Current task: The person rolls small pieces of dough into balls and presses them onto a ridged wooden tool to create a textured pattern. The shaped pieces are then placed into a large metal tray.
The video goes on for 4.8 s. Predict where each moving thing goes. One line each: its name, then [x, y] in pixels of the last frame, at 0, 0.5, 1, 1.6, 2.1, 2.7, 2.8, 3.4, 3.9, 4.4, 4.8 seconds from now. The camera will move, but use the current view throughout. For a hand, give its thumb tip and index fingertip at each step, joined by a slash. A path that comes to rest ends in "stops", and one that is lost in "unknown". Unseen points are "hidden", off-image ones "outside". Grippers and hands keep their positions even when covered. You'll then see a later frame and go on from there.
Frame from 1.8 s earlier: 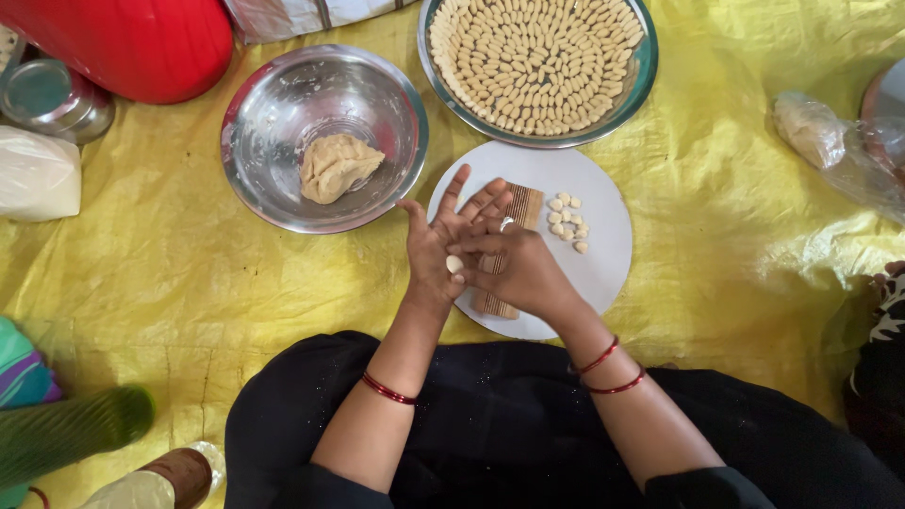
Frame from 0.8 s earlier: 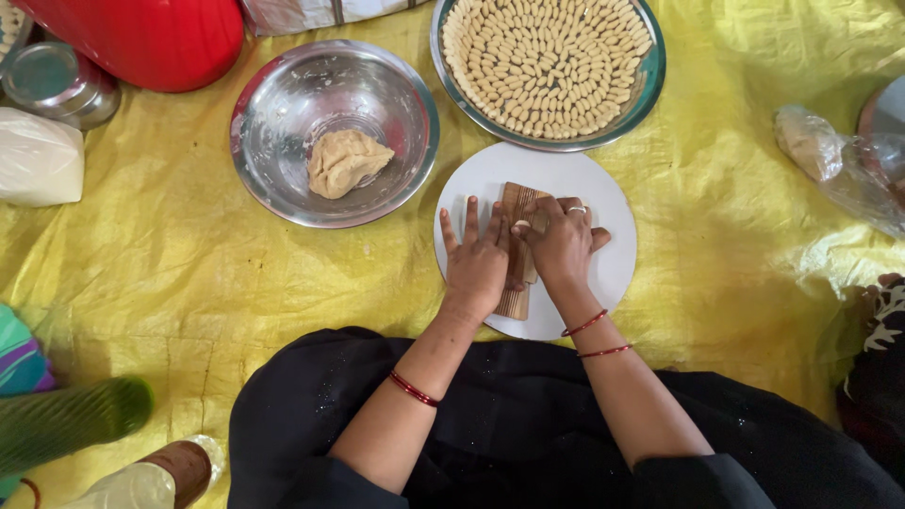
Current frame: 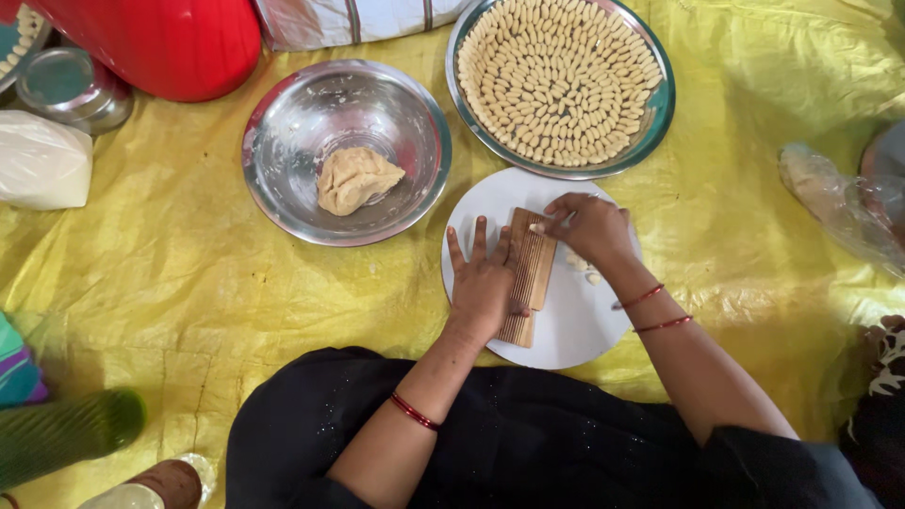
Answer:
small dough piece: [536, 228] [552, 190] [552, 190] [666, 112] [658, 106] [657, 101] [657, 103] [652, 96] hidden hidden hidden
left hand: [527, 320]/[512, 243] [531, 320]/[513, 248] [542, 312]/[520, 249] [539, 261]/[538, 249] [538, 261]/[537, 250] [541, 260]/[539, 252] [541, 260]/[539, 251] [541, 261]/[541, 249] [536, 272]/[546, 261] [525, 237]/[538, 224] [516, 246]/[566, 226]
right hand: [540, 228]/[553, 216] [563, 205]/[570, 197] [553, 198]/[566, 188] [672, 112]/[673, 105] [665, 96]/[665, 93] [666, 103]/[668, 98] [666, 100]/[671, 98] [713, 90]/[705, 80] [611, 276]/[622, 271] [574, 280]/[586, 270] [481, 302]/[494, 218]

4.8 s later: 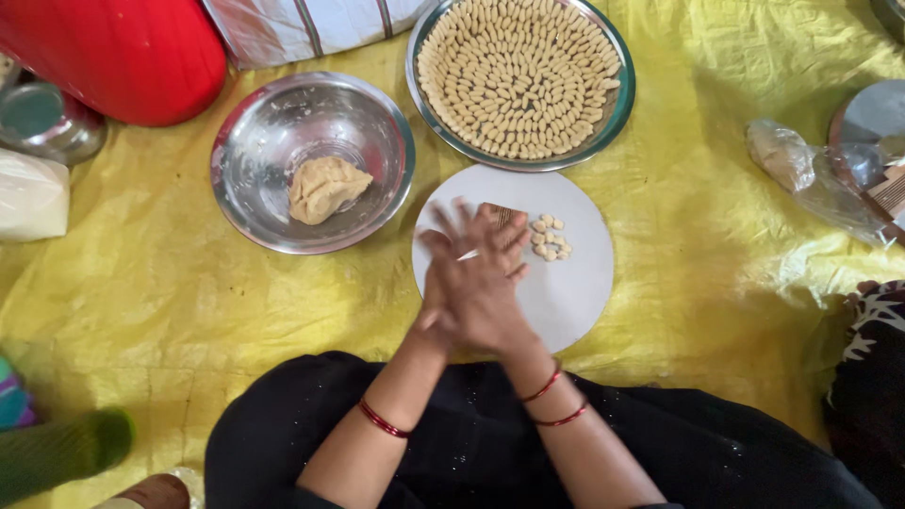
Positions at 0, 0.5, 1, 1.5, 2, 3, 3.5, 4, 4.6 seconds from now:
small dough piece: hidden hidden hidden hidden [513, 280] [492, 251] [519, 237] [492, 251] [497, 222]
left hand: [460, 242]/[512, 219] [469, 250]/[519, 227] [478, 249]/[554, 250] [458, 249]/[515, 233] [428, 223]/[494, 213] [493, 257]/[473, 200] [486, 283]/[486, 249] [485, 283]/[486, 258] [478, 292]/[478, 268]
right hand: [426, 300]/[430, 217] [429, 292]/[445, 203] [411, 321]/[427, 224] [528, 309]/[504, 298] [551, 235]/[507, 184] [490, 255]/[497, 233] [517, 236]/[521, 227] [493, 253]/[494, 245] [497, 213]/[506, 201]

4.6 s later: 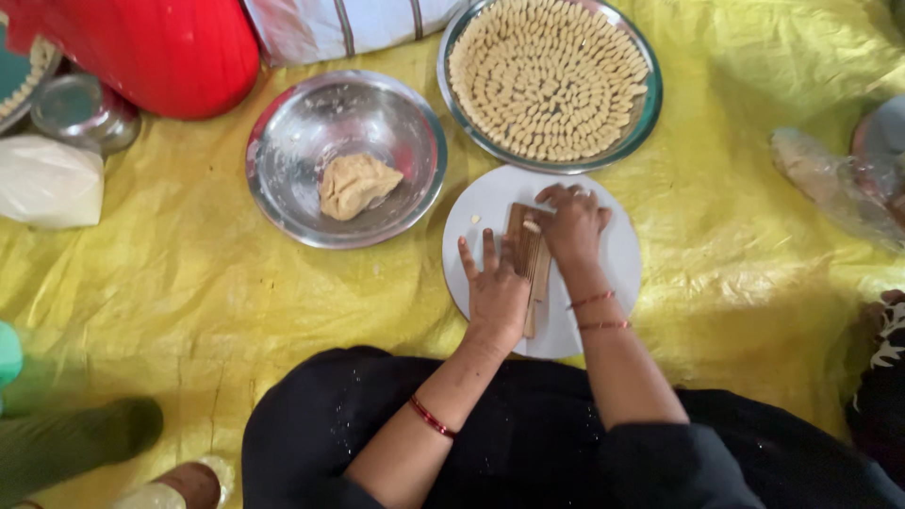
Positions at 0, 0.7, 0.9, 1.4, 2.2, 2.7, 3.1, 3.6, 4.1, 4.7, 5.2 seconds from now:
small dough piece: [532, 226] [552, 202] [643, 123] [646, 111] hidden hidden hidden hidden hidden hidden hidden
small dough piece: hidden hidden hidden hidden hidden [572, 241] [539, 248] [498, 257] hidden hidden hidden
left hand: [511, 294]/[512, 271] [522, 270]/[532, 254] [528, 271]/[540, 249] [504, 236]/[513, 217] [490, 233]/[500, 211] [472, 218]/[494, 212] [463, 217]/[513, 195] [454, 206]/[514, 190] [478, 222]/[553, 207] [474, 240]/[536, 217] [466, 249]/[544, 265]
right hand: [530, 218]/[541, 207] [561, 209]/[560, 200] [642, 132]/[644, 122] [650, 106]/[649, 107] [600, 224]/[598, 216] [571, 247]/[578, 237] [444, 300]/[455, 221] [878, 277]/[805, 171] [483, 251]/[526, 193] [457, 298]/[476, 221] [440, 307]/[456, 240]

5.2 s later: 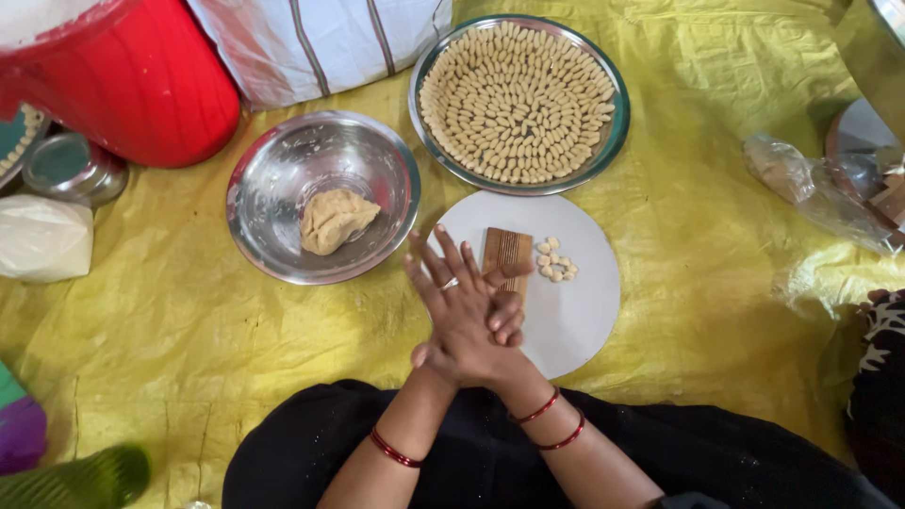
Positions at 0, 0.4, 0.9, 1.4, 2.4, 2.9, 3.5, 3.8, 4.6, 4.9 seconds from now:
small dough piece: hidden [470, 311] [445, 300] [495, 265] [511, 234] [504, 237] [517, 214] stops
left hand: [434, 264]/[511, 274] [431, 244]/[507, 243] [395, 239]/[446, 217] [504, 332]/[496, 265] [508, 321]/[500, 264] [418, 232]/[464, 198] [430, 236]/[449, 216] [440, 232]/[455, 218] stops
right hand: [412, 324]/[422, 257] [494, 257]/[467, 217] [453, 306]/[457, 287] [500, 265]/[511, 254] [515, 234]/[521, 226] [509, 240]/[514, 229] [611, 142]/[610, 136] [613, 128]/[618, 115] [614, 121]/[627, 117] [613, 116]/[625, 113]

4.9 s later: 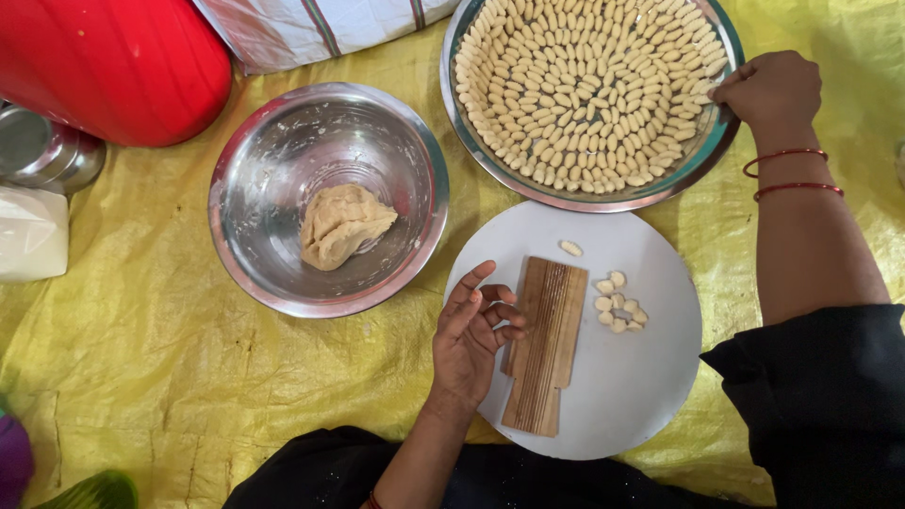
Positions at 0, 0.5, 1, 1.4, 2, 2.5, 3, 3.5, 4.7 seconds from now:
small dough piece: [571, 247] [571, 247] [571, 247] [571, 247] [592, 217] [714, 114] [712, 116] hidden hidden
left hand: [477, 292]/[494, 268] [477, 293]/[493, 269] [477, 293]/[494, 269] [478, 294]/[496, 270] [478, 297]/[495, 271] [477, 295]/[496, 272] [476, 296]/[494, 273] [470, 305]/[487, 276] [468, 305]/[542, 289]
right hand: [714, 93]/[732, 90] [722, 89]/[728, 86] [730, 86]/[730, 87] [637, 131]/[641, 129] [604, 219]/[602, 207] [720, 122]/[722, 111] [724, 115]/[727, 108] [665, 305]/[669, 288] [548, 388]/[559, 338]

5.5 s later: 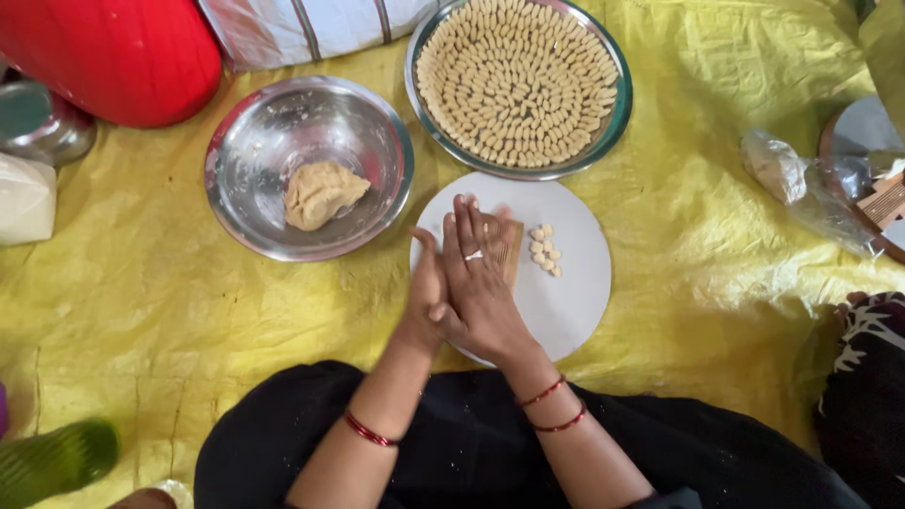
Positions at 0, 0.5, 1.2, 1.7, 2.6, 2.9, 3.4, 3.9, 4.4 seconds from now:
small dough piece: hidden hidden [472, 272] hidden hidden [454, 300] [512, 250] [486, 258] [494, 237]
left hand: [406, 227]/[461, 198] [412, 233]/[493, 224] [393, 212]/[474, 191] [460, 229]/[527, 211] [432, 245]/[471, 273] [411, 233]/[487, 225] [488, 267]/[479, 237] [482, 310]/[478, 259] [485, 309]/[473, 285]
right hand: [407, 304]/[433, 225] [391, 333]/[404, 240] [520, 229]/[533, 182] [469, 261]/[467, 209] [394, 321]/[378, 287] [458, 272]/[444, 241] [499, 258]/[508, 246] [481, 261]/[492, 250] [489, 230]/[506, 211]

